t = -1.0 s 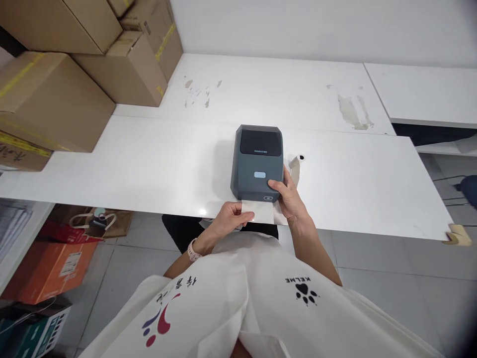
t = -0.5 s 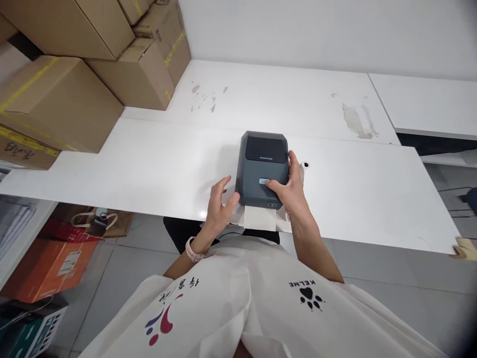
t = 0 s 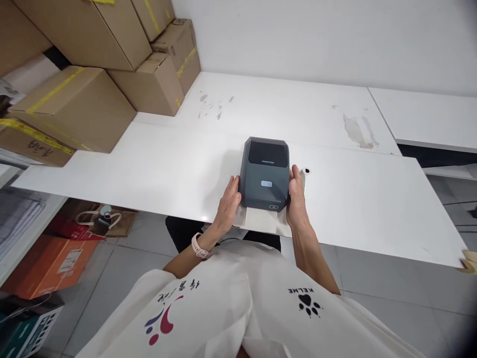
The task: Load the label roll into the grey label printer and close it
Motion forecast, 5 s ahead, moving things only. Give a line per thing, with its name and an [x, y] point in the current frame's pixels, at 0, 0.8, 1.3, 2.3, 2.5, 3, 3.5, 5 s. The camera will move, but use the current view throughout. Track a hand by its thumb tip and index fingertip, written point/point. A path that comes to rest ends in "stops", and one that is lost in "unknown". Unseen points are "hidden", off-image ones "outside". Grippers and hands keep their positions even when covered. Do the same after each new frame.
grey label printer with hinged lid: [265, 174] [269, 143] stops
large white label roll: hidden [263, 166] [262, 165] [299, 140] stops
small white label roll: [306, 172] [306, 172] [306, 172] [306, 172] [307, 171] [254, 170] [261, 172] [261, 172]
left hand: [237, 191]/[239, 176] [245, 172]/[243, 164] [244, 172]/[243, 165] [244, 172]/[243, 165] [244, 172]/[243, 165] [245, 172]/[243, 164] [252, 171]/[245, 161] [236, 187]/[240, 180]
right hand: [291, 180]/[295, 164] [295, 111]/[310, 85] [261, 177]/[253, 153] [306, 175]/[305, 160] [305, 175]/[297, 164] [258, 173]/[252, 168] [262, 202]/[256, 195] [349, 60]/[298, 67]

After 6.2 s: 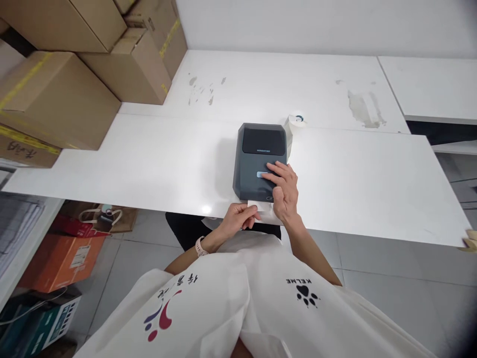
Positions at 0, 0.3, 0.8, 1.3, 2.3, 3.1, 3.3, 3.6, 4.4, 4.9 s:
grey label printer with hinged lid: [261, 162] [261, 162] [263, 150] [263, 127] stops
large white label roll: [297, 122] [297, 122] [297, 122] [297, 122] [297, 122] [319, 119] [309, 119] [258, 150] [257, 156] [257, 156]
small white label roll: [256, 163] [256, 163] [256, 163] [256, 163] [310, 154] [303, 153] stops
left hand: [255, 206]/[256, 223] [249, 203]/[248, 222] [237, 168]/[232, 157] [247, 162]/[239, 148] [239, 162]/[238, 145] [238, 162]/[238, 146] [239, 162]/[237, 145] [237, 163]/[239, 145] [239, 161]/[237, 145] [250, 175]/[235, 157]
right hand: [275, 187]/[260, 176] [264, 185]/[259, 178] [306, 148]/[325, 104] [276, 120]/[271, 112] [300, 160]/[303, 152] [302, 112]/[296, 113] [296, 126]/[288, 115] [258, 162]/[253, 144] [253, 192]/[244, 180] [262, 187]/[255, 181]

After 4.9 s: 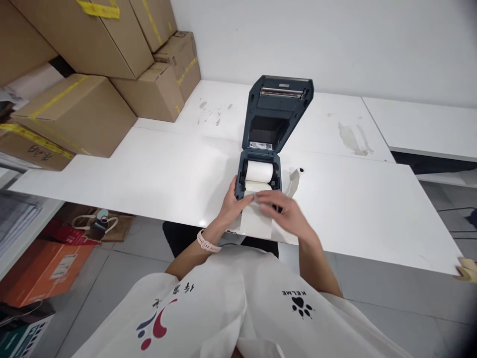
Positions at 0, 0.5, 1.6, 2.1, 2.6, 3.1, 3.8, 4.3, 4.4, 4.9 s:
grey label printer with hinged lid: [265, 146] hidden [262, 178] [262, 178] [262, 178] [267, 148] stops
large white label roll: [259, 172] [259, 172] [259, 172] [259, 172] [259, 172] [259, 172] [259, 170] [318, 141] [314, 140] [292, 151]
left hand: [253, 189]/[239, 172] [250, 195]/[238, 175] [250, 217]/[242, 217] [237, 206]/[234, 224] [227, 189]/[239, 179] [244, 176]/[242, 163] [242, 177]/[241, 166] stops

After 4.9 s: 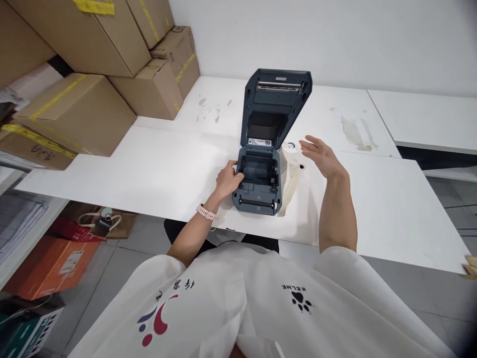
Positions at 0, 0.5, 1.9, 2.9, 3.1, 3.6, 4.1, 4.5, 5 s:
grey label printer with hinged lid: [263, 144] [263, 144] [263, 144] [264, 154] [259, 177] [259, 176] [259, 176] [259, 176] [264, 155]
small white label roll: [300, 168] [280, 159] [257, 173] stops
left hand: [239, 176]/[239, 166] [239, 176]/[239, 165] [250, 175]/[237, 160] [239, 191]/[230, 176] [234, 179]/[229, 170] [247, 192]/[237, 175] [256, 215]/[249, 230] [217, 186]/[225, 204] [245, 172]/[238, 163]
right hand: [298, 158]/[301, 142] [279, 170]/[272, 159] [256, 201]/[251, 202] [339, 105]/[288, 110] [281, 182]/[263, 177] [272, 191]/[262, 180] [268, 195]/[260, 185] [263, 201]/[259, 188] [323, 102]/[326, 63]

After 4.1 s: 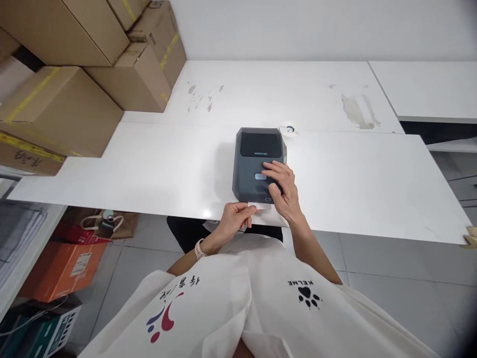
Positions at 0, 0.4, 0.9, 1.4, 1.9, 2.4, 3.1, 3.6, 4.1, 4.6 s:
grey label printer with hinged lid: [259, 165] [259, 165] [263, 141] [262, 130] stops
large white label roll: [288, 131] [288, 131] [288, 131] [288, 131] [288, 131] [288, 131] [288, 131] [299, 132] [257, 153] [257, 157]
small white label roll: [257, 162] [257, 162] [257, 162] [257, 160] [273, 162] [305, 162] stops
left hand: [259, 205]/[253, 220] [216, 179]/[226, 197] [244, 162]/[237, 152] [245, 165]/[238, 145] [239, 166]/[231, 141] [239, 165]/[231, 142] [239, 165]/[234, 143] stops
right hand: [270, 183]/[261, 174] [265, 190]/[260, 177] [330, 71]/[331, 23] [255, 132]/[257, 138] [275, 170]/[263, 160] [301, 165]/[299, 160] [300, 166]/[295, 156] [291, 132]/[288, 129] [257, 166]/[252, 149] [251, 196]/[246, 182]

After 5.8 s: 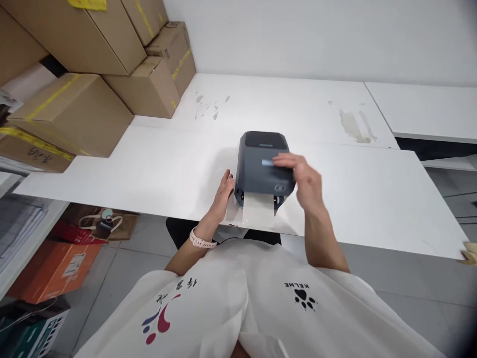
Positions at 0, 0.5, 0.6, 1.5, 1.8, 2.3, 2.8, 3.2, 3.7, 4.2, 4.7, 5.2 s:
grey label printer with hinged lid: [263, 169] [262, 171] [261, 170] [261, 169] [262, 170] [261, 171] [264, 146] [263, 139] stops
large white label roll: [259, 164] [259, 164] [259, 164] [259, 164] [259, 164] [259, 164] [259, 164] [259, 164] [276, 159] [301, 129] [296, 132] [296, 132]
small white label roll: [301, 170] [301, 170] [301, 170] [301, 170] [301, 170] [301, 170] [301, 170] [301, 170] [301, 170] [301, 170] [290, 168] [260, 161]
left hand: [232, 176]/[230, 168] [247, 183]/[234, 166] [247, 183]/[236, 167] [230, 192]/[233, 198] [235, 190]/[236, 175] [232, 190]/[235, 175] [240, 164]/[237, 153] [242, 170]/[239, 161] stops
right hand: [301, 162]/[273, 162] [276, 189]/[264, 176] [276, 189]/[263, 178] [262, 191]/[260, 183] [277, 197]/[284, 172] [282, 198]/[288, 172] [320, 91]/[336, 52] [272, 117]/[271, 102] [274, 174]/[262, 145] [291, 131]/[300, 121] [290, 177]/[290, 163] [263, 165]/[257, 158]

